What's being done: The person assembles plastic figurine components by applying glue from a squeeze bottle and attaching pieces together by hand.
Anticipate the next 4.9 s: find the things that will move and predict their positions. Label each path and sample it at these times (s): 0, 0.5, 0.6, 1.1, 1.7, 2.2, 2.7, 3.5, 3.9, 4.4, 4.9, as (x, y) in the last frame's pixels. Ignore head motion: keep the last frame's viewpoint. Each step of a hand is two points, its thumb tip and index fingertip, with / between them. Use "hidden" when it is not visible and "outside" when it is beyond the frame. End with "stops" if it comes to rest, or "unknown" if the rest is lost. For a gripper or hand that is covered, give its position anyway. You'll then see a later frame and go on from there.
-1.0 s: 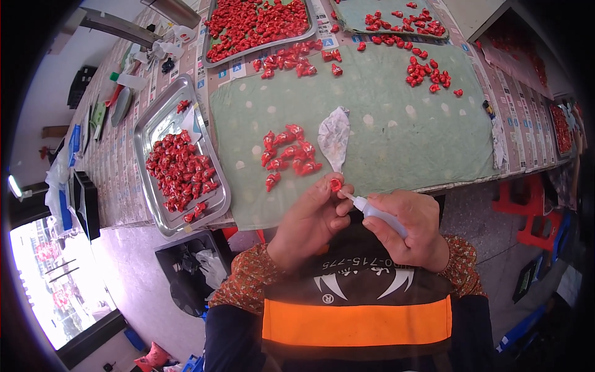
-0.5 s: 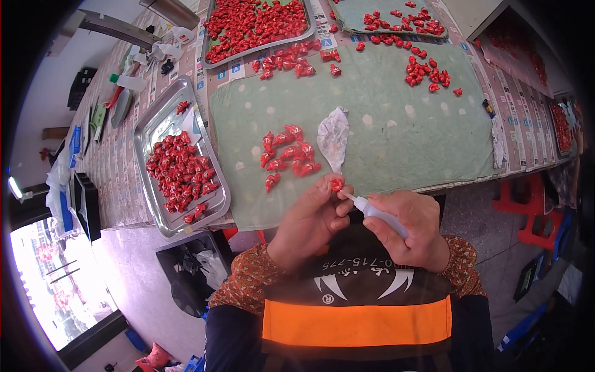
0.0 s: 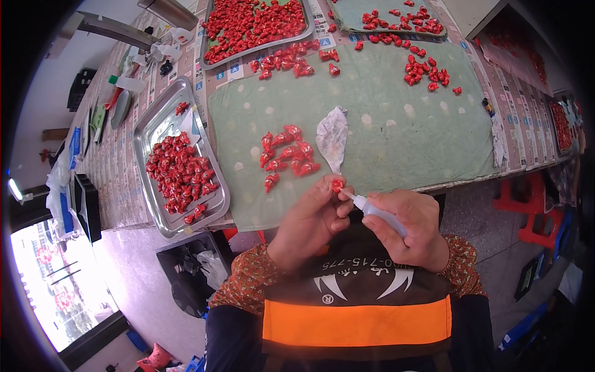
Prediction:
white glue squeeze bottle: (380, 215) (381, 214) (381, 214) (380, 214) (382, 215) (384, 214) (389, 168) (377, 155) stops
small red plastic figurine piece: (337, 186) (337, 187) (336, 187) (336, 187) (333, 184) (332, 184) (310, 171) stops
left hand: (325, 184)/(337, 186) (325, 184)/(338, 187) (324, 185)/(336, 187) (324, 184)/(336, 188) (323, 182)/(330, 181) (321, 182)/(329, 173) (295, 170)/(306, 162) stops
right hand: (370, 220)/(374, 199) (371, 218)/(376, 198) (371, 218)/(376, 198) (370, 220)/(375, 199) (372, 220)/(377, 200) (372, 221)/(377, 201) (378, 177)/(387, 157) (493, 76)/(442, 44) unknown

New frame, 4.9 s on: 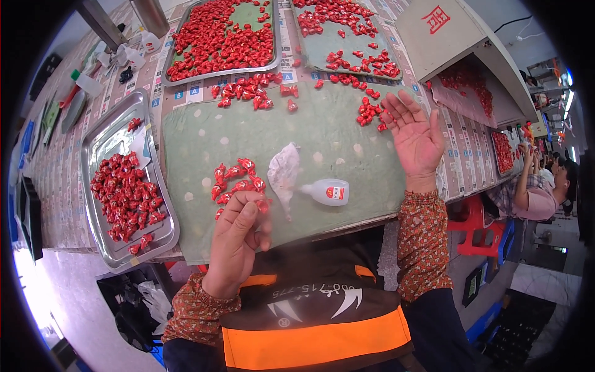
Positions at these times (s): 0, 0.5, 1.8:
right hand: (443, 112)/(403, 92) (457, 116)/(411, 89) unknown

